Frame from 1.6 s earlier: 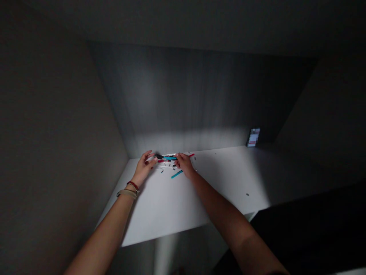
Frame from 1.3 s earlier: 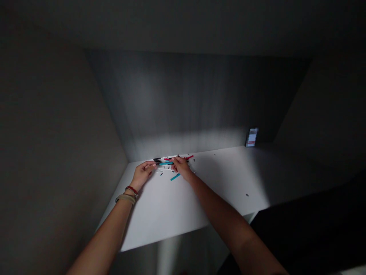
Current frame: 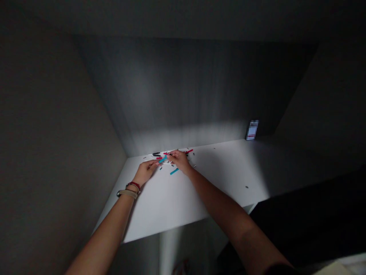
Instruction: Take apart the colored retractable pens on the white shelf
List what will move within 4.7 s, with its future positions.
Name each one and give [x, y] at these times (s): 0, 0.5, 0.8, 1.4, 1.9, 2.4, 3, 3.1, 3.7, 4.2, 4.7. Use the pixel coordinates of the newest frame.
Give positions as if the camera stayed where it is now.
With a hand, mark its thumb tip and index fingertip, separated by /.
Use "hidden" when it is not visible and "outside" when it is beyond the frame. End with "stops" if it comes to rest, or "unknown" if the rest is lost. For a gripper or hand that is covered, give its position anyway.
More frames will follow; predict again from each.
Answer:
blue pen with black grip: [162, 160] [150, 153] [156, 159] [157, 160] [158, 160] [160, 160] [160, 159] [160, 160] [161, 159] stops
left hand: [160, 164]/[161, 163] [153, 160]/[150, 159] [156, 162]/[156, 161] [155, 162]/[156, 160] [156, 162]/[157, 160] [158, 162]/[158, 160] [157, 161]/[159, 159] [157, 161]/[159, 159] [159, 160]/[161, 159] [160, 160]/[162, 159] [164, 163]/[167, 160]
right hand: [166, 156]/[168, 156] [170, 166]/[171, 165] [170, 165]/[172, 166] [171, 157]/[169, 155] [169, 157]/[170, 156] [172, 153]/[174, 160] [173, 154]/[174, 159] [173, 153]/[175, 161] [173, 152]/[176, 161] [173, 153]/[176, 160] [171, 154]/[175, 163]

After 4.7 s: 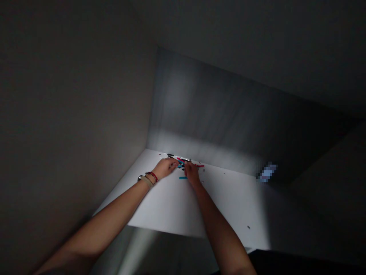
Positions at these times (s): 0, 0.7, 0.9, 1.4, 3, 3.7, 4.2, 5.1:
blue pen with black grip: [178, 163] hidden hidden hidden [144, 162] stops
blue pen barrel: [184, 178] [184, 178] [184, 178] [184, 178] [184, 178] [191, 160] [180, 163] [170, 154]
left hand: [177, 166]/[180, 165] [157, 159]/[158, 158] [152, 160]/[154, 158] [156, 157]/[160, 154] [168, 167]/[171, 165] [179, 166]/[179, 166] [180, 167]/[180, 167] [170, 157]/[170, 156]
right hand: [186, 161]/[186, 171] [185, 163]/[184, 170] [184, 164]/[183, 170] [184, 163]/[183, 169] [189, 167]/[189, 166] [192, 159]/[190, 162] [183, 164]/[182, 164] [205, 169]/[205, 171]

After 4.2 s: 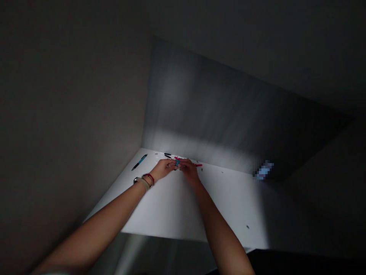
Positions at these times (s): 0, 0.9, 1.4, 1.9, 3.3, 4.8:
blue pen barrel: [178, 163] [167, 153] [152, 147] [158, 150] [166, 151] [175, 161]
left hand: [178, 167]/[177, 167] [167, 157]/[167, 156] [153, 150]/[153, 148] [159, 154]/[159, 153] [167, 156]/[166, 154] [158, 164]/[161, 164]
right hand: [180, 164]/[180, 163] [203, 169]/[203, 170] [178, 167]/[175, 168] [170, 168]/[167, 166] unknown

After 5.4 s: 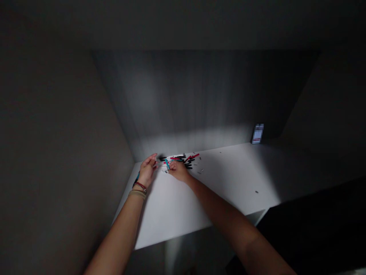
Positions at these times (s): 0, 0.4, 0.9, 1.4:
left hand: [157, 158]/[157, 155] [156, 160]/[158, 158] [159, 158]/[162, 157] [168, 162]/[168, 164]

